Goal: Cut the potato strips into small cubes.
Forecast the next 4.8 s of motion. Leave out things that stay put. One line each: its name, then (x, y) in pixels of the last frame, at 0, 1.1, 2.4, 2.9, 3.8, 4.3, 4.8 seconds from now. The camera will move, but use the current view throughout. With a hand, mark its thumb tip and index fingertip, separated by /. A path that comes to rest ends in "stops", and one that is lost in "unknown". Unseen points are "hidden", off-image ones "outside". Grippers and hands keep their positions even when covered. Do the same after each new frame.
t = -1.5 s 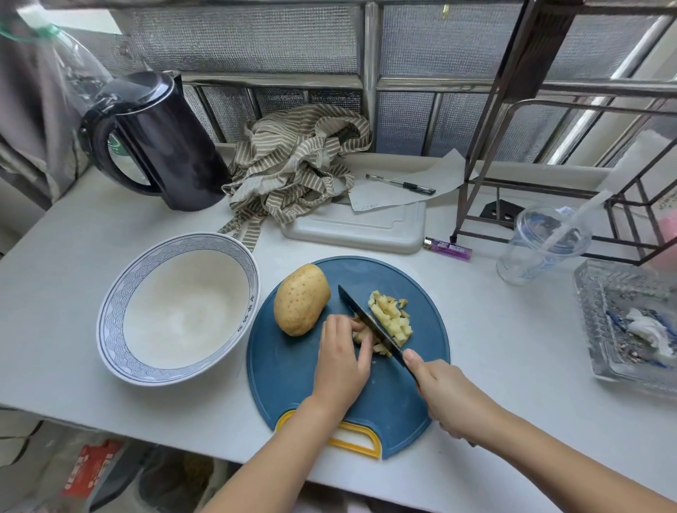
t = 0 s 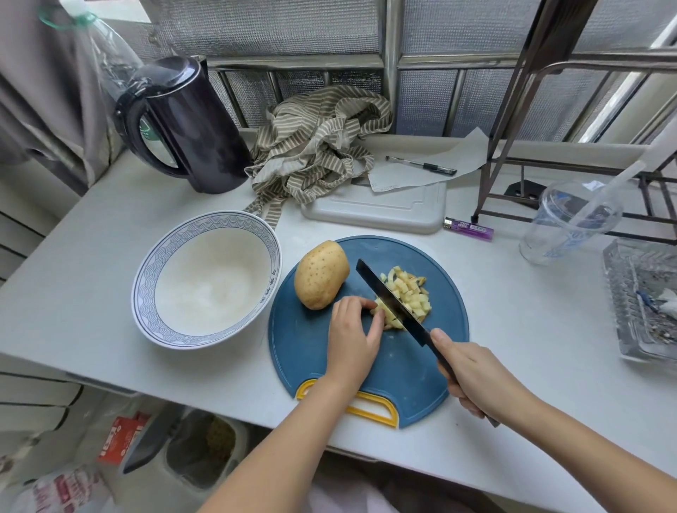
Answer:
black kitchen knife: (418, 333) (412, 327) (400, 338) (396, 317) (428, 279) (440, 270) (441, 298)
left hand: (379, 310)/(374, 310) (382, 314)/(375, 312) (372, 312)/(369, 314) (387, 326)/(373, 313) (424, 286)/(395, 296) (386, 253)/(390, 268) (438, 278)/(450, 289)
right hand: (429, 330)/(453, 373) (423, 323)/(441, 364) (413, 340)/(428, 385) (410, 312)/(416, 354) (441, 271)/(450, 320) (447, 267)/(474, 306) (446, 311)/(476, 304)

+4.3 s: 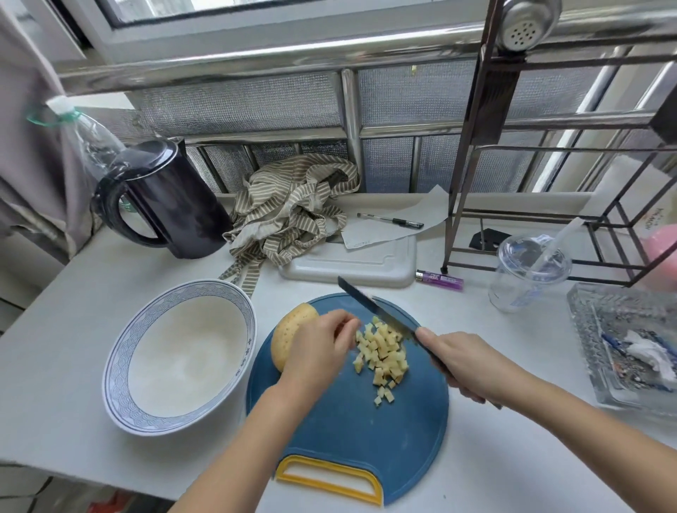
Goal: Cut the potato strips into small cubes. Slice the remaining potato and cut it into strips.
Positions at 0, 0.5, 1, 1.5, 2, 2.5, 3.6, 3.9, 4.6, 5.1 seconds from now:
black kitchen knife: (408, 332) (411, 360) (407, 359) (414, 354) (438, 409) (413, 365) (365, 385) (395, 368) (365, 378) (366, 373)
large unpeeled potato: (292, 335) (292, 335) (292, 335) (292, 335) (302, 339) (303, 327) (295, 381) (316, 380) (324, 368) (325, 368)
pile of diced potato: (382, 353) (382, 353) (382, 353) (382, 353) (382, 353) (377, 340) (379, 331) stops
left hand: (356, 318)/(360, 332) (403, 345)/(417, 353) (381, 322)/(383, 335) (373, 326)/(371, 346) (321, 311)/(319, 291) (317, 342)/(296, 298) (317, 395)/(281, 348) (339, 393)/(308, 342) (329, 351)/(318, 338) (334, 350)/(318, 341)
right hand: (414, 329)/(445, 366) (417, 375)/(447, 364) (408, 375)/(430, 355) (425, 368)/(444, 350) (445, 404)/(493, 417) (414, 352)/(458, 371) (370, 373)/(405, 416) (403, 362)/(422, 409) (364, 377)/(385, 408) (375, 372)/(382, 408)

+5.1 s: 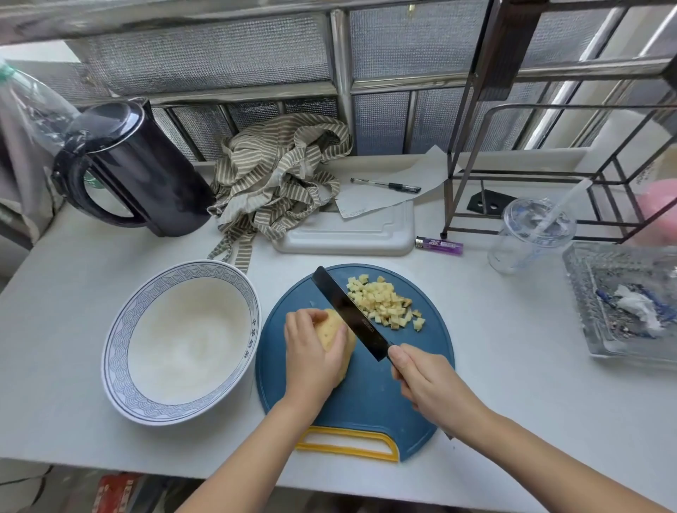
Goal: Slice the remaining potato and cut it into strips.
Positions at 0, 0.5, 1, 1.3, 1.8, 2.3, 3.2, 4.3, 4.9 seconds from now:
black kitchen knife: (380, 348) (378, 349) (376, 348) (378, 349) (363, 346) (349, 337) (382, 348) (407, 325) (376, 348)
large unpeeled potato: (333, 343) (328, 342) (329, 344) (329, 344) (329, 346) (327, 346) (324, 348) (311, 366) (311, 351)
left hand: (342, 326)/(326, 318) (342, 325)/(312, 319) (341, 324)/(311, 320) (344, 325)/(312, 319) (348, 328)/(314, 321) (343, 330)/(313, 321) (336, 325)/(309, 318) (344, 288)/(343, 286) (324, 336)/(297, 327)
right hand: (389, 346)/(398, 380) (387, 350)/(397, 375) (389, 349)/(398, 379) (387, 347)/(399, 382) (368, 340)/(383, 373) (355, 338)/(366, 371) (391, 347)/(401, 381) (409, 334)/(426, 359) (387, 345)/(402, 380)

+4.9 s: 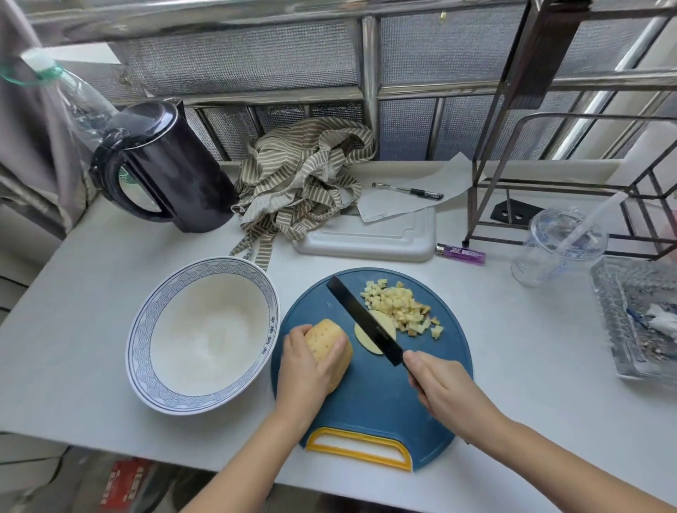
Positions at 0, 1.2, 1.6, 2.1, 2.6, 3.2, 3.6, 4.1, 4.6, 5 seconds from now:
black kitchen knife: (394, 353) (384, 363) (378, 359) (363, 352) (375, 371) (365, 366) (359, 366) (374, 354) (389, 354) (380, 362)
right hand: (406, 351)/(419, 388) (394, 357)/(408, 396) (383, 349)/(399, 387) (369, 342)/(385, 379) (382, 362)/(397, 399) (372, 360)/(387, 397) (365, 361)/(376, 397) (386, 345)/(389, 381) (400, 346)/(406, 387) (391, 356)/(399, 397)

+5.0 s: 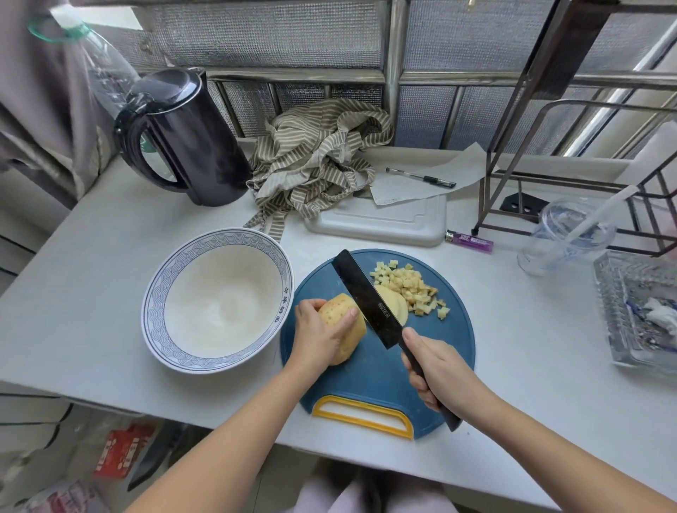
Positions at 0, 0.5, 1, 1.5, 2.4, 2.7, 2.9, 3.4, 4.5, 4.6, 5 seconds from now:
black kitchen knife: (390, 333) (389, 338) (390, 336) (386, 337) (371, 340) (379, 354) (369, 349) (376, 342) (436, 303) (442, 305) (452, 308)
large unpeeled potato: (341, 327) (342, 328) (342, 326) (343, 327) (341, 329) (342, 329) (343, 328) (337, 327) (334, 276) (336, 272) (328, 279)
left hand: (354, 309)/(325, 302) (355, 309)/(326, 302) (356, 310)/(326, 302) (357, 311)/(326, 303) (357, 311)/(326, 304) (358, 312)/(326, 303) (358, 313)/(327, 304) (351, 316)/(324, 304) (359, 277)/(321, 259) (357, 270)/(323, 251) (413, 331)/(375, 279)
right hand: (402, 328)/(407, 367) (400, 335)/(405, 374) (399, 334)/(406, 373) (396, 333)/(406, 371) (378, 334)/(389, 367) (388, 352)/(398, 388) (378, 345)/(389, 381) (387, 337)/(393, 371) (448, 301)/(448, 336) (453, 303)/(453, 338) (463, 306)/(464, 342)

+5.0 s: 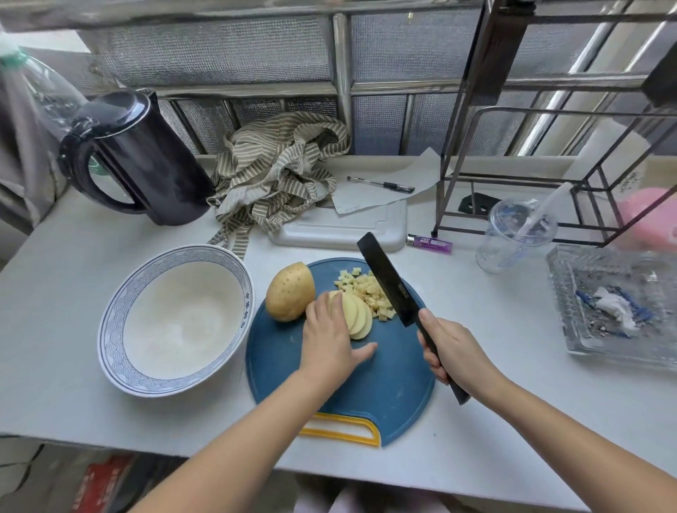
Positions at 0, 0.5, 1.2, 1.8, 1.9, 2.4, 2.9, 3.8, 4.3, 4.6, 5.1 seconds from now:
black kitchen knife: (408, 312) (420, 320) (412, 356) (407, 368) (404, 367) (405, 365) (396, 366) (397, 365) (401, 362) (401, 363) (402, 368)
stack of round potato slices: (350, 315) (336, 308) (335, 351) (344, 352) (347, 350) (347, 358) (345, 360) (347, 359) (348, 356) stops
left hand: (376, 337)/(337, 289) (337, 313)/(328, 291) (354, 367)/(326, 310) (347, 376)/(327, 319) (356, 370)/(328, 323) (360, 372)/(327, 328) (342, 379)/(332, 331) (354, 376)/(350, 355) stops
right hand: (419, 309)/(422, 346) (430, 317)/(439, 354) (421, 353)/(442, 386) (411, 362)/(437, 392) (407, 363)/(433, 391) (410, 363)/(440, 387) (403, 365)/(427, 391) (405, 370)/(430, 385) (410, 369)/(432, 378) (412, 369)/(431, 376) (407, 374)/(430, 383)

